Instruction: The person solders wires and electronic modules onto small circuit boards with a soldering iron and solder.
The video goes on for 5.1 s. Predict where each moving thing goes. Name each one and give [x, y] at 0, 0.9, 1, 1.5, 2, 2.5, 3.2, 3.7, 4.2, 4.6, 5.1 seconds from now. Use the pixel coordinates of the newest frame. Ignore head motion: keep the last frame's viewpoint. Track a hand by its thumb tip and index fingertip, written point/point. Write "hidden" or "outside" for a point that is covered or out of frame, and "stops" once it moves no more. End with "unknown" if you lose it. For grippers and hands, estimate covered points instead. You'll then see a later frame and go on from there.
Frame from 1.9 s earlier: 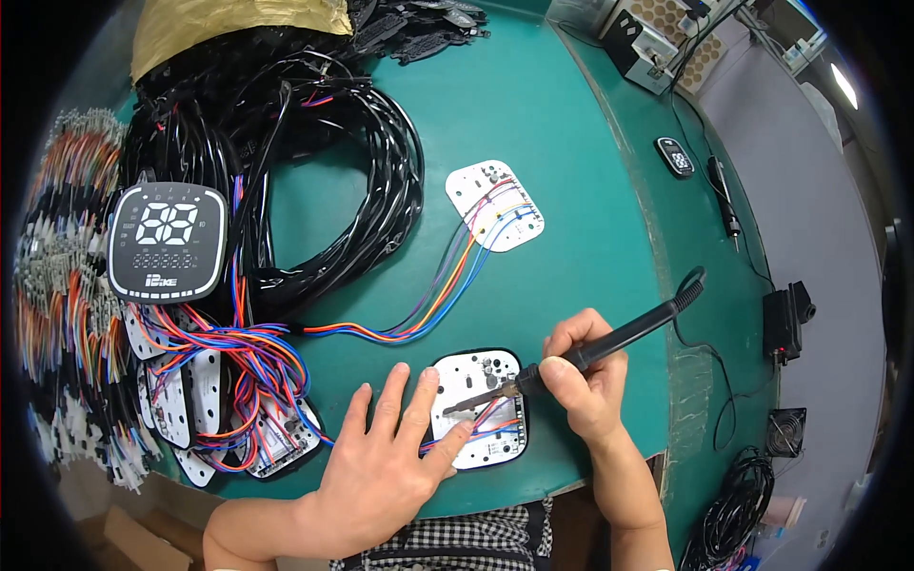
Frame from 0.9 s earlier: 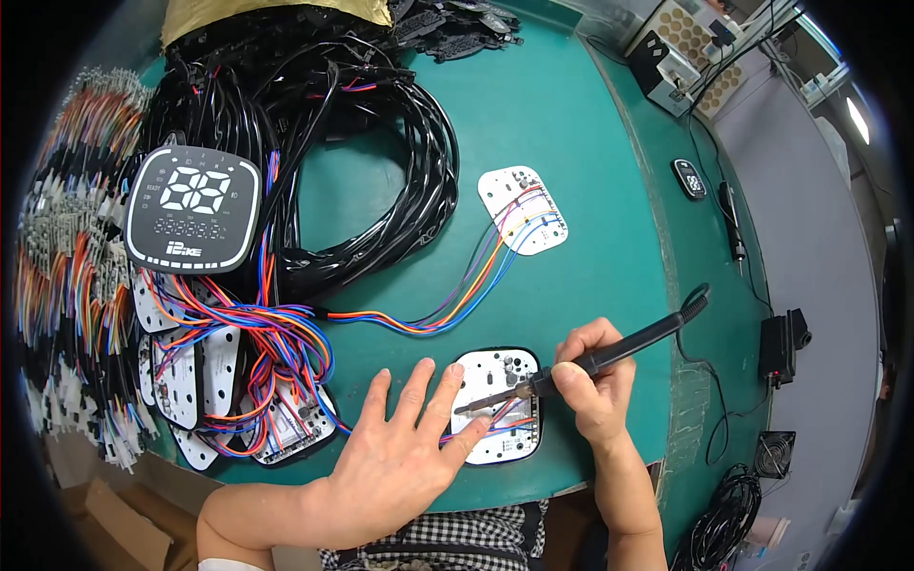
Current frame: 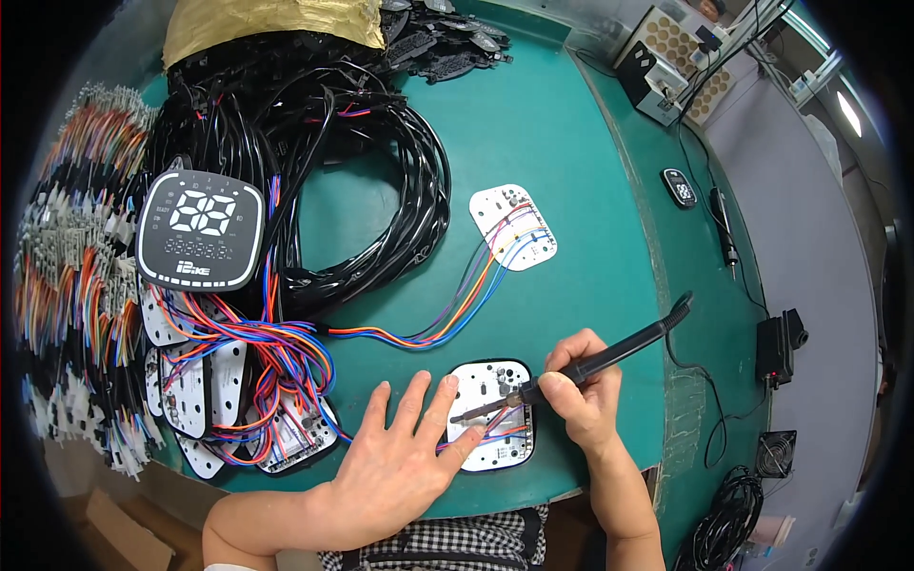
black soldering iron: [578, 371] [695, 213] [687, 197] [706, 189] [576, 326] [593, 423] [572, 440] [567, 445] [562, 437] stops
wired white circuit board in black housing: [490, 415] [490, 397] [484, 392] [465, 371] [142, 158] [161, 196] stops
white circuit board with colored wires: [513, 227] [513, 227] [513, 227] [513, 227] [513, 227] [520, 219] [507, 283] [498, 302] [508, 415] [508, 416] [504, 422]
black display housing: [678, 187] [687, 194] [674, 186] [691, 178] [547, 409] [554, 424] [535, 423] [541, 414] [509, 406] [513, 411] [512, 419]
left hand: [439, 459]/[474, 428] [464, 450]/[465, 424] [486, 474]/[486, 416] [438, 428]/[454, 404] [146, 176]/[126, 183] [525, 251]/[508, 210] [469, 303]/[463, 278] [470, 308]/[459, 306] [479, 441]/[483, 439] [500, 472]/[504, 400] [488, 446]/[490, 423]
right hand: [538, 378]/[555, 368] [662, 217]/[687, 202] [655, 202]/[679, 189] [699, 189]/[700, 182] [560, 360]/[563, 343] [544, 438]/[580, 424] [521, 467]/[552, 454] [529, 463]/[549, 452] [530, 455]/[545, 441] [528, 458]/[547, 444] [519, 464]/[541, 443]

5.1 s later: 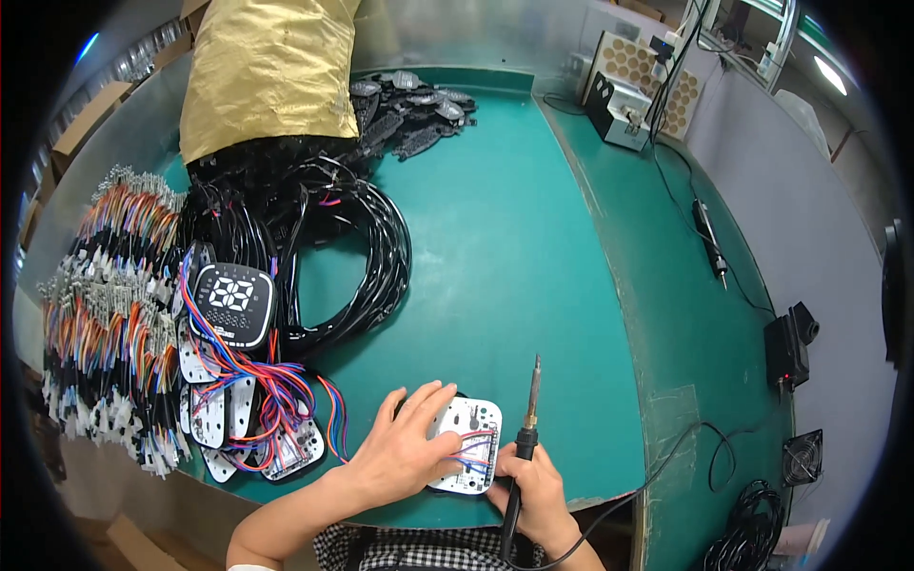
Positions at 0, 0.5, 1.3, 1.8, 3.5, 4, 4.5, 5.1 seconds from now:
black soldering iron: [521, 464] [517, 469] [524, 472] [595, 439] [584, 388] [583, 388] [586, 373] [589, 355]
white circuit board with colored wires: [461, 445] [451, 440] [445, 442] [449, 420] hidden hidden [456, 425] [457, 425]
black display housing: [458, 440] [448, 435] [448, 440] [450, 420] hidden hidden [455, 424] [456, 424]
left hand: [453, 468]/[449, 446] [445, 453]/[432, 427] [439, 455]/[433, 422] [437, 460]/[446, 400] unknown
right hand: [487, 487]/[497, 464] [486, 482]/[496, 468] [475, 481]/[503, 476] [595, 470]/[590, 422] [560, 390]/[575, 382] [558, 388]/[574, 380] unknown

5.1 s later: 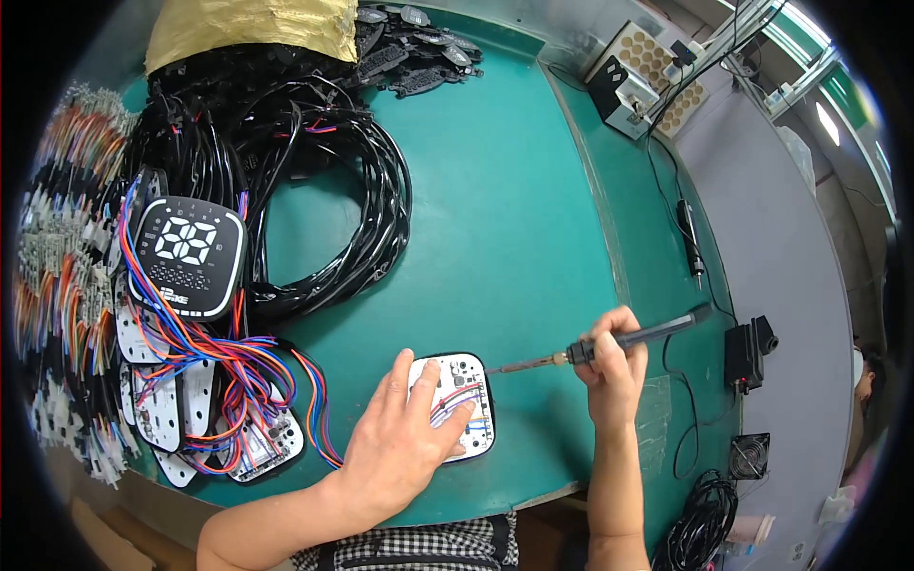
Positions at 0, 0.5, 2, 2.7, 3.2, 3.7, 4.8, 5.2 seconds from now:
black soldering iron: [607, 344] [549, 306] [556, 312] [575, 420] [569, 422] [569, 421] [586, 400] [562, 401]
right hand: [594, 334]/[599, 337] [528, 302]/[537, 302] [530, 314]/[540, 312] [560, 415]/[573, 411] [547, 421]/[564, 414] [547, 421]/[564, 412] [577, 390]/[583, 386] [539, 393]/[555, 388]

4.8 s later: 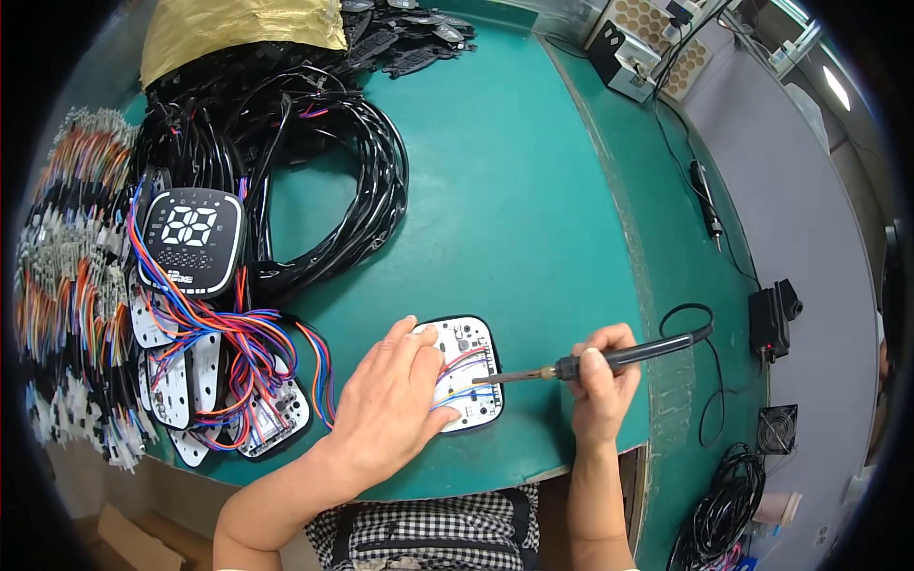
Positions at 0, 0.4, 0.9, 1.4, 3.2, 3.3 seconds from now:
black soldering iron: [597, 363] [571, 364] [569, 365] [570, 365] [567, 301] [563, 304]
left hand: [447, 413]/[438, 362] [450, 415]/[442, 359] [450, 415]/[441, 358] [452, 414]/[444, 364] [431, 445]/[442, 399] [430, 447]/[443, 400]
right hand: [587, 351]/[594, 349] [547, 356]/[564, 351] [546, 359]/[566, 352] [546, 358]/[566, 351] [544, 290]/[555, 293] [540, 295]/[551, 297]

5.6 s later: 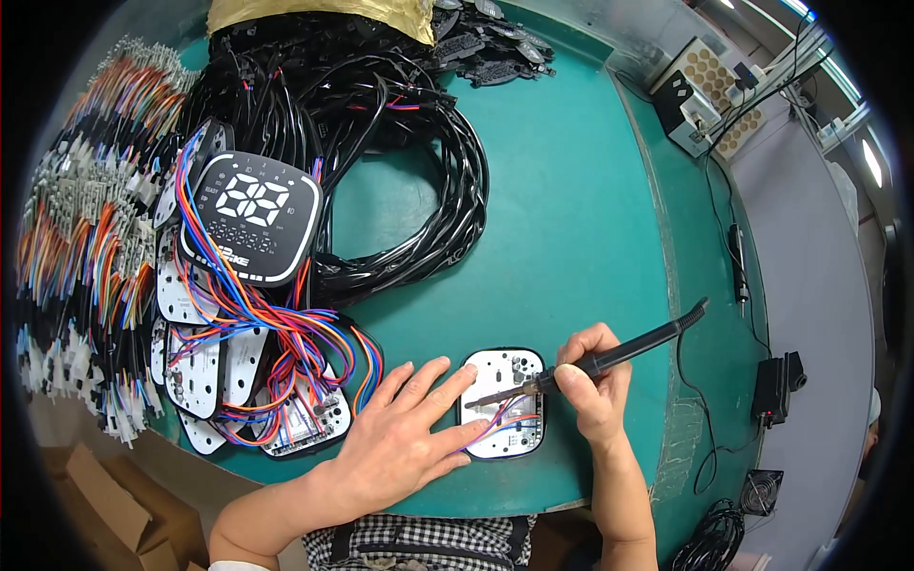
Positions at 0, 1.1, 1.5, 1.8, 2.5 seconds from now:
black soldering iron: [588, 367] [660, 316] [651, 309] [652, 306] [643, 314]
white circuit board with colored wires: [501, 403] [473, 359] [463, 346] [473, 341] [476, 333]
black display housing: [501, 403] [475, 360] [464, 347] [474, 342] [477, 334]
left hand: [463, 463]/[484, 426] [446, 423]/[453, 384] [415, 403]/[449, 356] [424, 401]/[455, 347] [419, 395]/[460, 341]
right hand: [558, 369]/[571, 360] [656, 300]/[660, 288] [616, 308]/[655, 276] [621, 299]/[663, 268] [616, 291]/[651, 264]

